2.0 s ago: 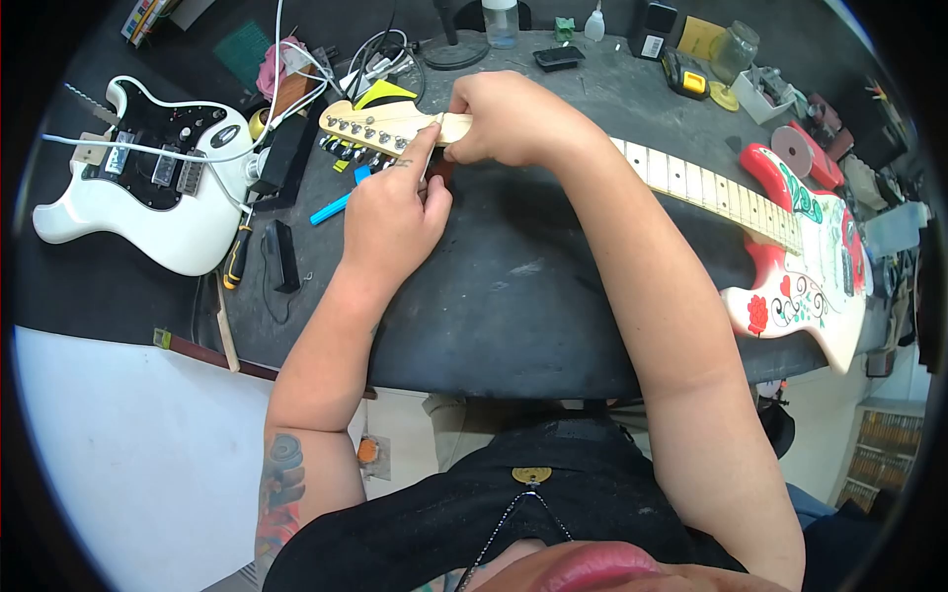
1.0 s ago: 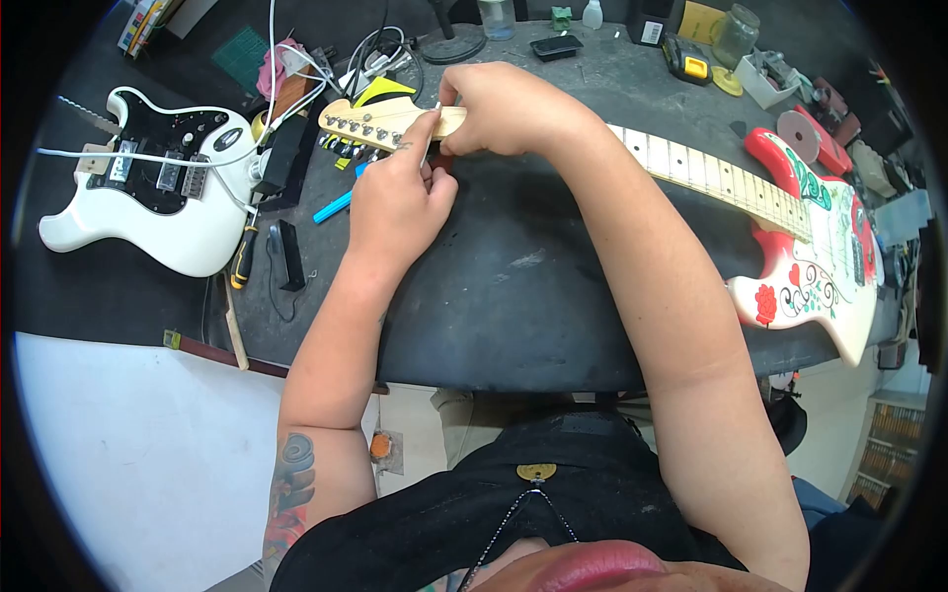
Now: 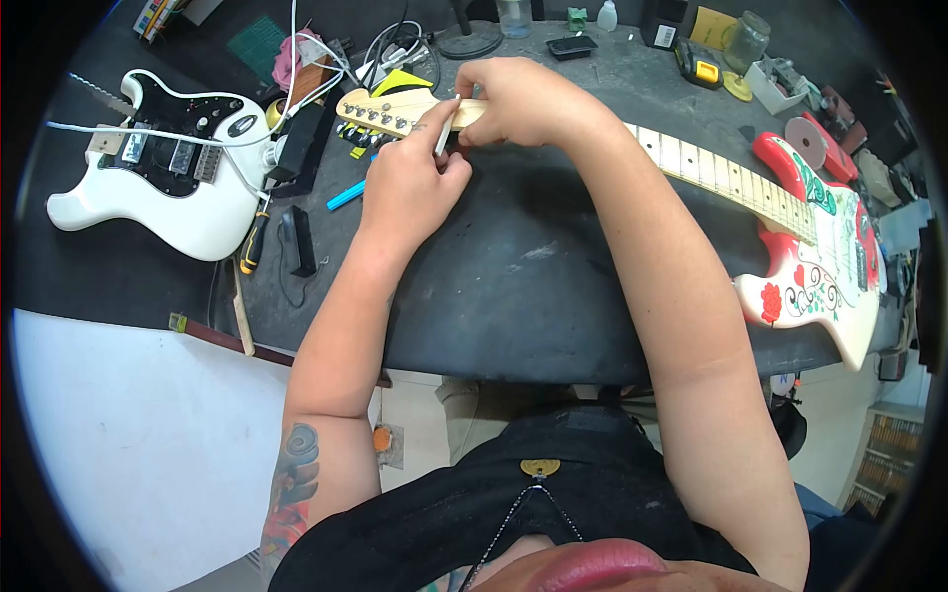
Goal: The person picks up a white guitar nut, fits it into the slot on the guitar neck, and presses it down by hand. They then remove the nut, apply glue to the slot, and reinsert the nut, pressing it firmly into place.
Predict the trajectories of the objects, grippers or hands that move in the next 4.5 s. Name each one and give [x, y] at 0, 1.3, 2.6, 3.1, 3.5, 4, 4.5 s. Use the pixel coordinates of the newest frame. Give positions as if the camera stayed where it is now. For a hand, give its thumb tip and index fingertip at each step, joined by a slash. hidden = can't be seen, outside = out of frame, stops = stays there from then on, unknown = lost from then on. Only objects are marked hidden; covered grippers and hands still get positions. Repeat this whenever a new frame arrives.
left hand: [462, 154]/[454, 104] [452, 160]/[457, 98] [456, 163]/[445, 101] [453, 155]/[450, 121] [450, 149]/[452, 119] [445, 148]/[450, 117] [439, 146]/[445, 121]

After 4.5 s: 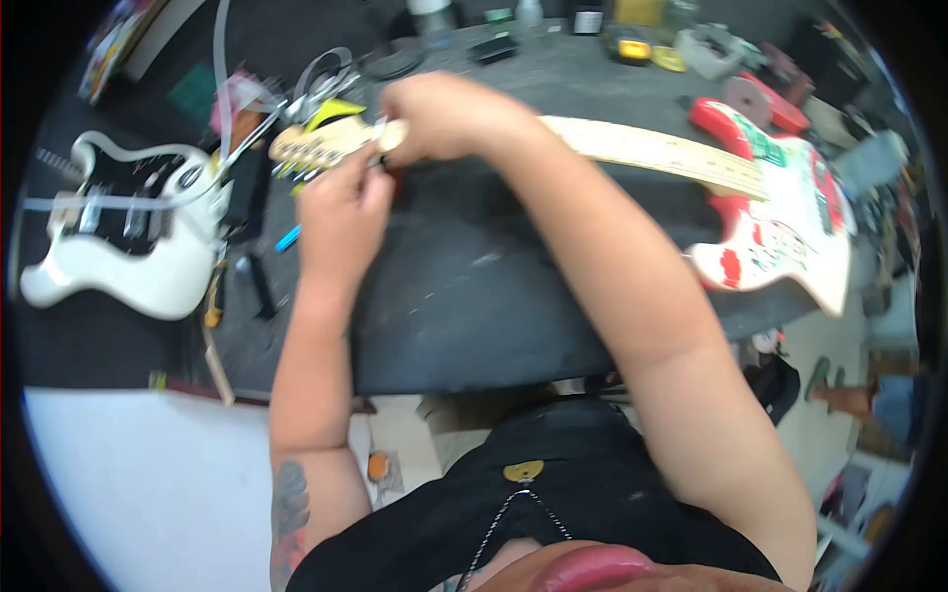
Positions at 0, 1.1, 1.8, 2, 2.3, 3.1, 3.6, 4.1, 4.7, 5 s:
long white guitar nut blank: hidden [376, 144] [375, 148] [368, 139] [379, 164] [445, 201] stops
left hand: [370, 171]/[373, 146] [372, 168]/[373, 140] [375, 168]/[375, 143] [362, 168]/[364, 143] [361, 193]/[365, 164] [427, 213]/[416, 206] [414, 199]/[412, 185] [361, 170]/[355, 158] [163, 223]/[171, 234] [160, 241]/[169, 245]
right hand: [400, 165]/[397, 124] [402, 170]/[397, 121] [403, 170]/[398, 124] [399, 168]/[395, 122] [399, 166]/[398, 123] [464, 54]/[484, 18] [442, 74]/[456, 39] [383, 297]/[412, 276] [382, 326]/[415, 324] [381, 324]/[412, 325]

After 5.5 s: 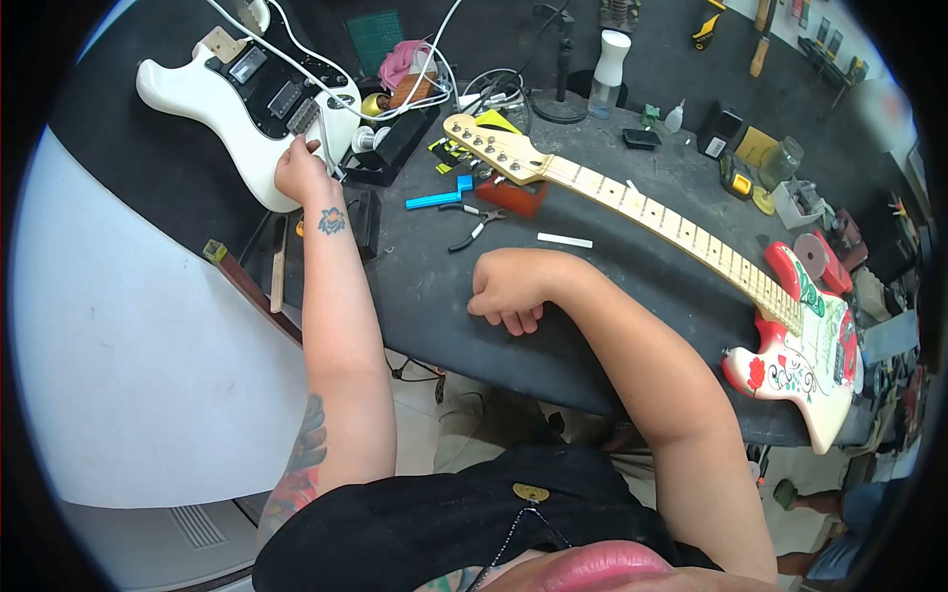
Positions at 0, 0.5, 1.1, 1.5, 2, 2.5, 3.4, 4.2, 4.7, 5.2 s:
small cream guitar nut: [631, 185] [631, 185] [631, 185] [631, 185] [631, 185] [631, 185] hidden hidden [675, 159] [683, 145]
left hand: [299, 135]/[304, 141] [298, 140]/[309, 140] [388, 109]/[389, 109] [532, 180]/[535, 173] [532, 170]/[533, 163] [526, 174]/[531, 161] [549, 242]/[557, 237] [551, 247]/[560, 244] [551, 240]/[561, 237] [553, 240]/[557, 235]
right hand: [481, 308]/[502, 320] [486, 308]/[500, 321] [483, 307]/[499, 322] [482, 308]/[502, 320] [481, 309]/[500, 320] [482, 308]/[500, 320] [617, 321]/[620, 309] [637, 182]/[637, 181] [668, 138]/[668, 134] [687, 126]/[684, 120]

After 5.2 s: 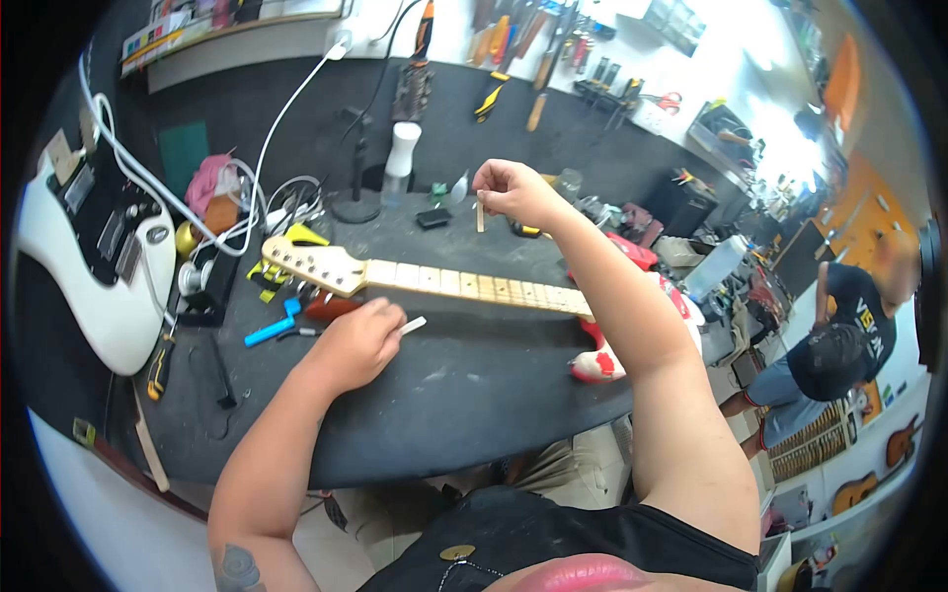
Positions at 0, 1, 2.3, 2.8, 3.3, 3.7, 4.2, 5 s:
long white guitar nut blank: [410, 326] [413, 334] [418, 332] [373, 267] [369, 269] [430, 249] [408, 324] [372, 270]
small cream guitar nut: [480, 216] [730, 37] hidden hidden hidden hidden hidden hidden
left hand: [395, 337]/[396, 332] [404, 342]/[402, 337] [399, 341]/[401, 333] [367, 282]/[364, 267] [364, 283]/[363, 264] [410, 288]/[417, 258] [393, 344]/[397, 329] [366, 285]/[365, 268]
right hand: [481, 198]/[478, 194] [725, 40]/[728, 37] [488, 413]/[483, 403] [494, 415]/[491, 403] [498, 421]/[495, 409] stops

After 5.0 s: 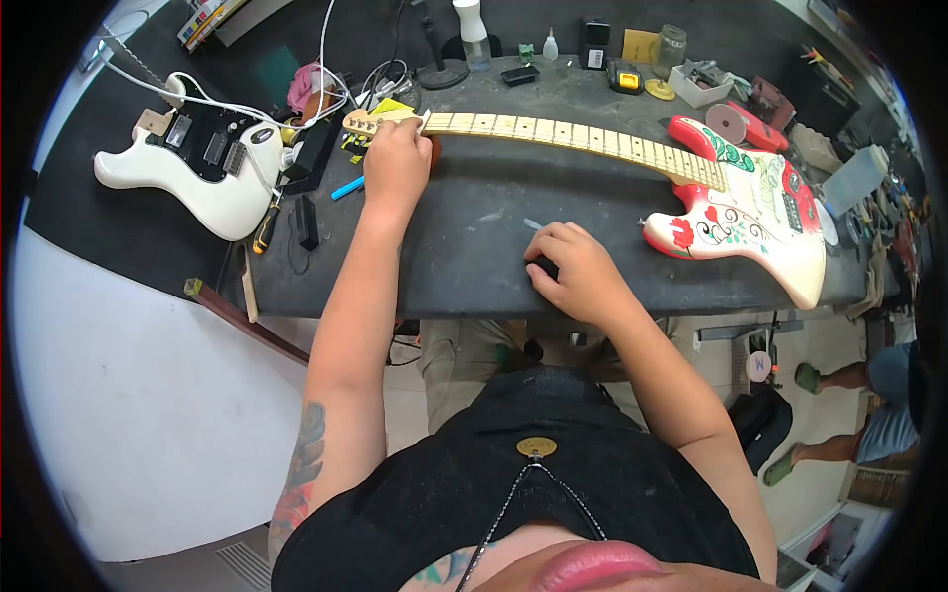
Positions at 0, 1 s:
long white guitar nut blank: [424, 121] [446, 171]
left hand: [416, 134]/[417, 120] [432, 180]/[433, 170]

